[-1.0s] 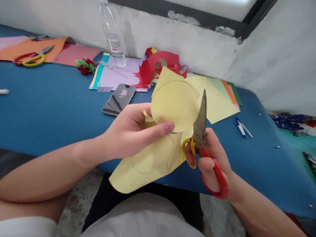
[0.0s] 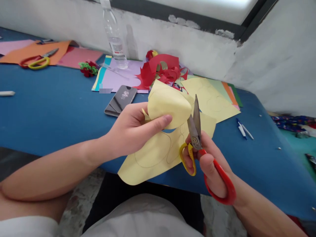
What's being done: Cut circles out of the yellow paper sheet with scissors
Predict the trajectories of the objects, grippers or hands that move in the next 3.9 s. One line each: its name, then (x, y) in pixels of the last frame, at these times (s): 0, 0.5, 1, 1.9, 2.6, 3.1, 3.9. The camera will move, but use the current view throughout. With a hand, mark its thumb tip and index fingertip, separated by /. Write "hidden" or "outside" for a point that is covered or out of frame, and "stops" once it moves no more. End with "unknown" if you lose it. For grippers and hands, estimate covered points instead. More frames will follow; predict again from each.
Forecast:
red and yellow scissors: (197, 146) (202, 149) (195, 147) (194, 147) (193, 148) (189, 150) (188, 152)
yellow paper sheet with drawn circles: (167, 135) (167, 133) (176, 135) (180, 132) (178, 130) stops
left hand: (183, 127)/(172, 123) (180, 118)/(170, 119) (187, 137)/(179, 128) (186, 134)/(182, 122) (184, 125)/(181, 122) (180, 119)/(176, 118) (181, 125)/(179, 121)
right hand: (202, 155)/(183, 146) (211, 155)/(183, 152) (202, 148)/(179, 152) (188, 155)/(179, 152) (182, 153)/(178, 152) (178, 154)/(178, 159) (176, 160)/(177, 163)

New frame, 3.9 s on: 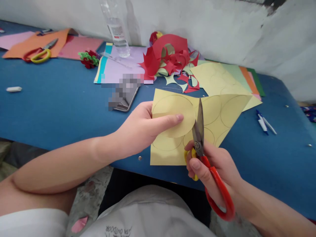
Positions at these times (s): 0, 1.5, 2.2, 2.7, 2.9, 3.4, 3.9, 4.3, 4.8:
red and yellow scissors: (199, 150) (199, 157) (198, 150) (197, 150) (197, 150) (199, 151) stops
yellow paper sheet with drawn circles: (188, 126) (202, 122) (195, 125) (201, 123) (199, 122) (191, 124) stops
left hand: (194, 121)/(190, 115) (194, 115)/(188, 105) (195, 127)/(189, 113) (191, 128)/(180, 113) (190, 128)/(182, 117) (192, 126)/(188, 117) (192, 127)/(190, 119) (193, 126)/(191, 119) (192, 127)/(193, 119)
right hand: (185, 159)/(186, 161) (192, 172)/(183, 161) (180, 154)/(183, 153) (181, 154)/(184, 153) (183, 154)/(185, 153) (184, 156)/(186, 154) (185, 155)/(186, 156) stops

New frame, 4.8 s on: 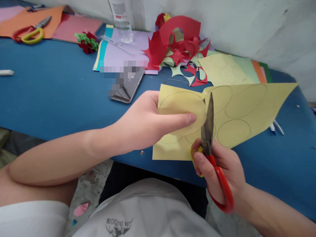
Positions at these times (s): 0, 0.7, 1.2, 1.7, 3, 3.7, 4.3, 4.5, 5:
red and yellow scissors: (207, 149) (207, 149) (210, 146) (207, 147) (205, 145) (205, 144) (205, 144) (208, 143) (233, 129)
yellow paper sheet with drawn circles: (204, 118) (205, 118) (203, 117) (197, 105) (185, 124) (185, 123) (184, 123) (185, 121) (189, 122)
left hand: (206, 124)/(206, 114) (209, 122)/(207, 114) (205, 120)/(207, 102) (210, 105)/(198, 89) (218, 122)/(200, 105) (213, 127)/(199, 108) (207, 127)/(200, 106) (209, 122)/(200, 105) (209, 144)/(193, 122)
right hand: (192, 151)/(193, 156) (192, 150)/(193, 158) (192, 149)/(192, 151) (192, 153)/(187, 147) (187, 148)/(189, 147) (187, 147)/(189, 149) (188, 146)/(190, 148) (193, 146)/(191, 145) (197, 135)/(209, 127)

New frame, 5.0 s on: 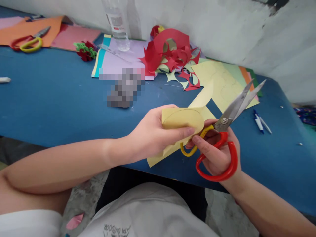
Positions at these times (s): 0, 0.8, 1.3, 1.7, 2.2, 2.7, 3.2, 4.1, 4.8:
red and yellow scissors: (222, 128) (245, 125) (214, 137) (213, 140) (207, 142) stops
yellow paper sheet with drawn circles: (184, 124) (183, 126) (182, 121) (173, 121) (178, 122) (178, 124) stops
left hand: (202, 143)/(187, 124) (202, 140)/(192, 128) (203, 119)/(182, 112) (187, 111)/(174, 102) (189, 126)/(184, 103) (195, 123)/(182, 105) (192, 122)/(185, 104) (206, 130)/(188, 111) (197, 125)/(187, 111)
right hand: (191, 135)/(203, 128) (203, 130)/(219, 122) (195, 141)/(197, 137) (193, 144)/(196, 138) (189, 146)/(192, 140) (187, 147)/(189, 142) stops

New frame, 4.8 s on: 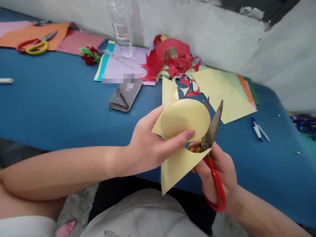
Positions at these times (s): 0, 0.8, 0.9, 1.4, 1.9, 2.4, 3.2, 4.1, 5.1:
red and yellow scissors: (206, 151) (208, 152) (208, 152) (207, 152) (207, 153) (206, 154) (205, 154) (206, 153) (218, 132)
yellow paper sheet with drawn circles: (180, 133) (181, 133) (181, 133) (179, 133) (178, 132) (174, 131) (174, 133) (172, 130) (175, 126)
left hand: (197, 132)/(187, 118) (199, 135)/(189, 117) (199, 135)/(189, 117) (194, 132)/(189, 117) (192, 137)/(190, 125) (190, 134)/(190, 118) (184, 131)/(187, 117) (185, 133)/(179, 108) (162, 101)/(173, 90)
right hand: (188, 154)/(189, 150) (189, 154)/(190, 150) (190, 154)/(190, 151) (188, 155)/(189, 153) (190, 155)/(191, 155) (190, 157)/(191, 157) (189, 157)/(191, 160) (189, 156)/(193, 159) (202, 130)/(204, 133)

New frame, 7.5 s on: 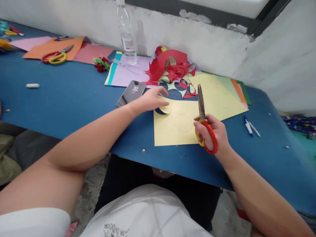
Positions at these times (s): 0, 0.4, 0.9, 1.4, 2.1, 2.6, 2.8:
red and yellow scissors: (203, 121) (195, 129) (194, 130) (197, 128) (194, 133) (195, 132) (196, 131)
left hand: (165, 106)/(167, 99) (163, 108)/(173, 102) (172, 104)/(177, 79) (173, 89)/(167, 89) (170, 87)/(169, 89) (176, 94)/(173, 98) (181, 98)/(172, 102)
right hand: (190, 123)/(194, 122) (180, 132)/(187, 131) (186, 133)/(185, 135) (189, 133)/(187, 133) (186, 137)/(185, 139) (187, 136)/(185, 136) (187, 137)/(187, 135)

